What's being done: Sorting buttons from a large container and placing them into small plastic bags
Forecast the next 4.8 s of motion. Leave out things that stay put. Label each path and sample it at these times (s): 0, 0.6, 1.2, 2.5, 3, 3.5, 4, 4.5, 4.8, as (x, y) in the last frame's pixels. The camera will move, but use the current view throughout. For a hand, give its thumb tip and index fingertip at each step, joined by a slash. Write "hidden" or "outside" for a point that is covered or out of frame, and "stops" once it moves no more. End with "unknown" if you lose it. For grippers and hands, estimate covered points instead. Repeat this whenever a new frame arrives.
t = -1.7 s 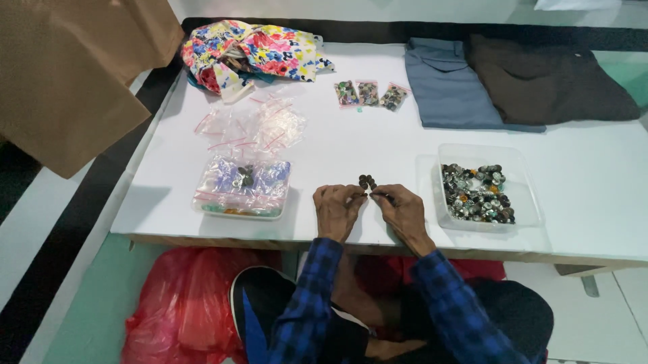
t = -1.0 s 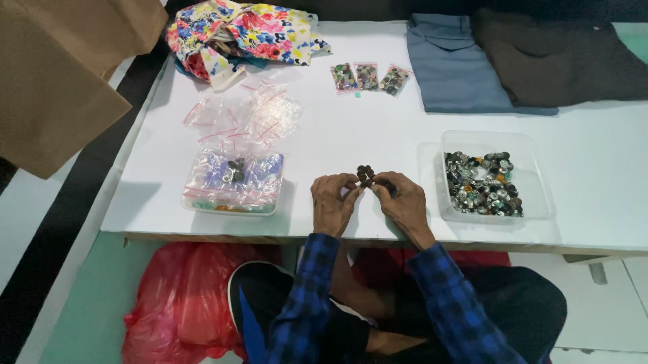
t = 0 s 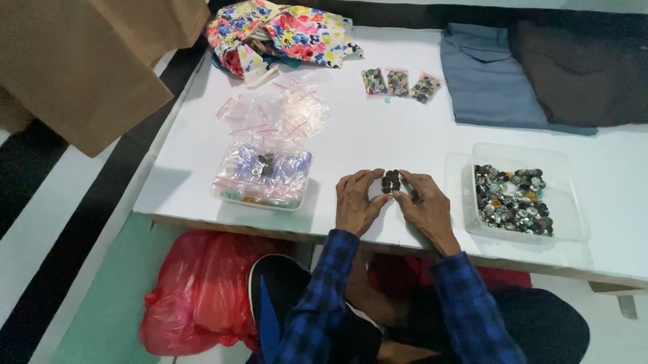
small clear zip bag: hidden hidden (309, 127) (333, 117) (368, 151) (371, 188) (378, 197) (378, 188) (381, 193)
left hand: (392, 197)/(383, 171) (344, 170)/(339, 152) (342, 176)/(334, 154) (348, 166)/(332, 144) (361, 162)/(348, 149) (378, 187)/(373, 188) (393, 212)/(395, 205) (380, 198)/(380, 200) (377, 196)/(377, 200)
right hand: (395, 192)/(402, 171) (352, 144)/(351, 133) (324, 128)/(314, 116) (346, 111)/(348, 111) (388, 146)/(383, 151) (411, 169)/(413, 156) (391, 204)/(386, 174) (409, 204)/(399, 196) (396, 206)/(375, 199)

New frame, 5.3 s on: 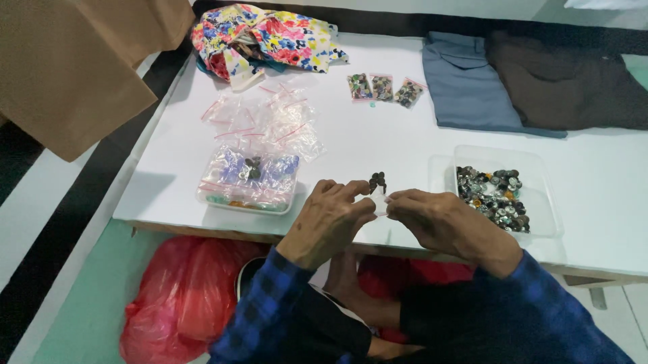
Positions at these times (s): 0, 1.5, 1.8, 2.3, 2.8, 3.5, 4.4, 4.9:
small clear zip bag: (377, 202) (355, 197) (358, 193) (359, 190) (360, 188) (351, 192) (356, 189) (360, 190)
left hand: (371, 215)/(377, 208) (345, 193)/(345, 187) (347, 189)/(348, 188) (351, 185)/(354, 172) (352, 185)/(355, 164) (341, 185)/(343, 178) (347, 181)/(349, 172) (353, 185)/(354, 176)
right hand: (396, 217)/(386, 216) (387, 200)/(378, 191) (384, 205)/(377, 202) (385, 185)/(379, 177) (372, 182)/(361, 171) (381, 185)/(377, 170) (390, 180)/(387, 169) (370, 178)/(360, 167)

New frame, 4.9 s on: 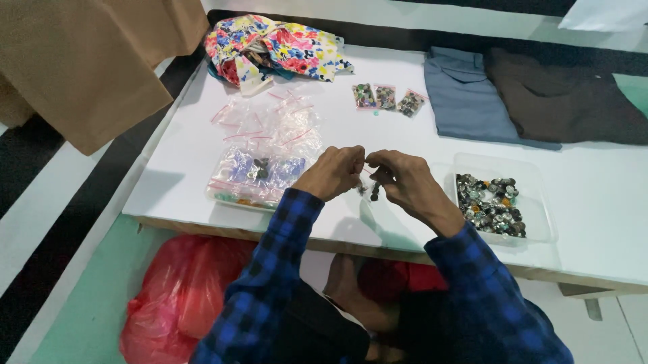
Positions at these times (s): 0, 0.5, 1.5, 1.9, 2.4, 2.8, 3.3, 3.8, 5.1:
small clear zip bag: (363, 187) (352, 186) stops
left hand: (357, 182)/(358, 174) (342, 179)/(343, 173) (338, 181)/(340, 176) (340, 182)/(340, 177) (345, 183)/(345, 179) (340, 182)/(340, 177) (342, 181)/(344, 177) (346, 181)/(348, 173) (341, 182)/(343, 174)
right hand: (374, 175)/(365, 164) (387, 189)/(375, 181) (389, 193)/(376, 180) (385, 197)/(380, 190) (394, 188)/(389, 180) (398, 196)/(388, 193) (388, 196)/(383, 192) (381, 182)/(379, 172) (381, 190)/(377, 186)

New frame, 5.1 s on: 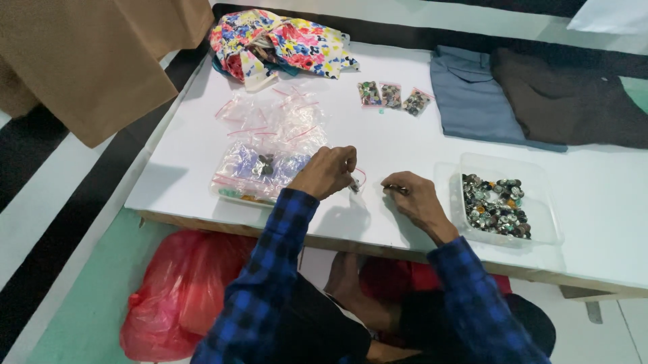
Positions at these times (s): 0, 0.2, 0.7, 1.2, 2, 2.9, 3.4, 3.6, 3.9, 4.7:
small clear zip bag: (357, 186) (361, 189) (363, 183) (370, 180) (374, 173) (366, 181) (371, 181) (376, 185) (371, 180) (361, 178)
bunch of dark buttons: (389, 188) (359, 189) (362, 184) (369, 185) (374, 175) (367, 181) (372, 182) (380, 185) (376, 180) (366, 177)
left hand: (347, 180)/(349, 172) (348, 180)/(354, 168) (352, 179)/(357, 160) (375, 176)/(368, 168) (369, 156)/(364, 166) (354, 160)/(357, 164) (355, 163)/(360, 166) (363, 162)/(358, 156) (377, 176)/(360, 162) (354, 178)/(350, 175)
right hand: (387, 189)/(383, 185) (381, 178)/(376, 167) (362, 186)/(369, 161) (377, 180)/(382, 141) (380, 183)/(384, 173) (384, 178)/(385, 170) (389, 174)/(387, 175) (394, 171)/(394, 175) (382, 180)/(393, 167) (376, 169)/(377, 162)

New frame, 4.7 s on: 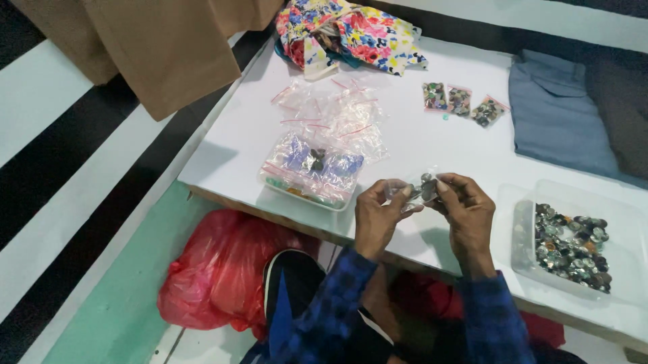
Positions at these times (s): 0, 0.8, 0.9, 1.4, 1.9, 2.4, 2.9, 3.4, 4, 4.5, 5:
small clear zip bag: (418, 189) (327, 172) (327, 172) (327, 173) (327, 172) (337, 180) stops
bunch of dark buttons: (424, 189) (332, 167) hidden hidden hidden (338, 178) stops
left hand: (412, 188)/(408, 184) (345, 198)/(329, 177) (347, 201)/(330, 178) (343, 205)/(330, 178) (347, 206)/(332, 176) (407, 226)/(403, 200) (554, 239)/(565, 231) (540, 234)/(563, 230) (528, 236)/(552, 229) (536, 234)/(558, 227) (566, 236)/(570, 227)
right hand: (439, 183)/(441, 175) (333, 168)/(327, 152) (332, 171)/(327, 157) (334, 179)/(326, 158) (337, 177)/(327, 152) (411, 169)/(410, 156) (571, 246)/(557, 231) (591, 246)/(581, 235) (598, 248)/(583, 235) (566, 248)/(560, 235) (587, 246)/(584, 224)

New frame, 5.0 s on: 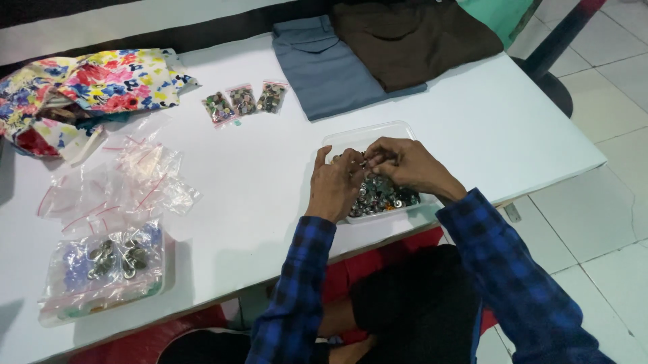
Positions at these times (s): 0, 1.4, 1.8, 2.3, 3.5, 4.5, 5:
small dark metal button: (367, 162) (362, 159) (363, 161) hidden (365, 161) (321, 167) (260, 209)
left hand: (363, 173)/(360, 164) (360, 169)/(361, 158) (359, 169)/(359, 161) (353, 164)/(354, 155) (355, 168)/(359, 161) (317, 172)/(319, 166) (258, 214)/(260, 209)
right hand: (375, 174)/(365, 156) (371, 163)/(363, 154) (371, 162)/(365, 158) (377, 186)/(363, 177) (369, 159)/(362, 157) (324, 171)/(317, 164) (263, 207)/(260, 204)

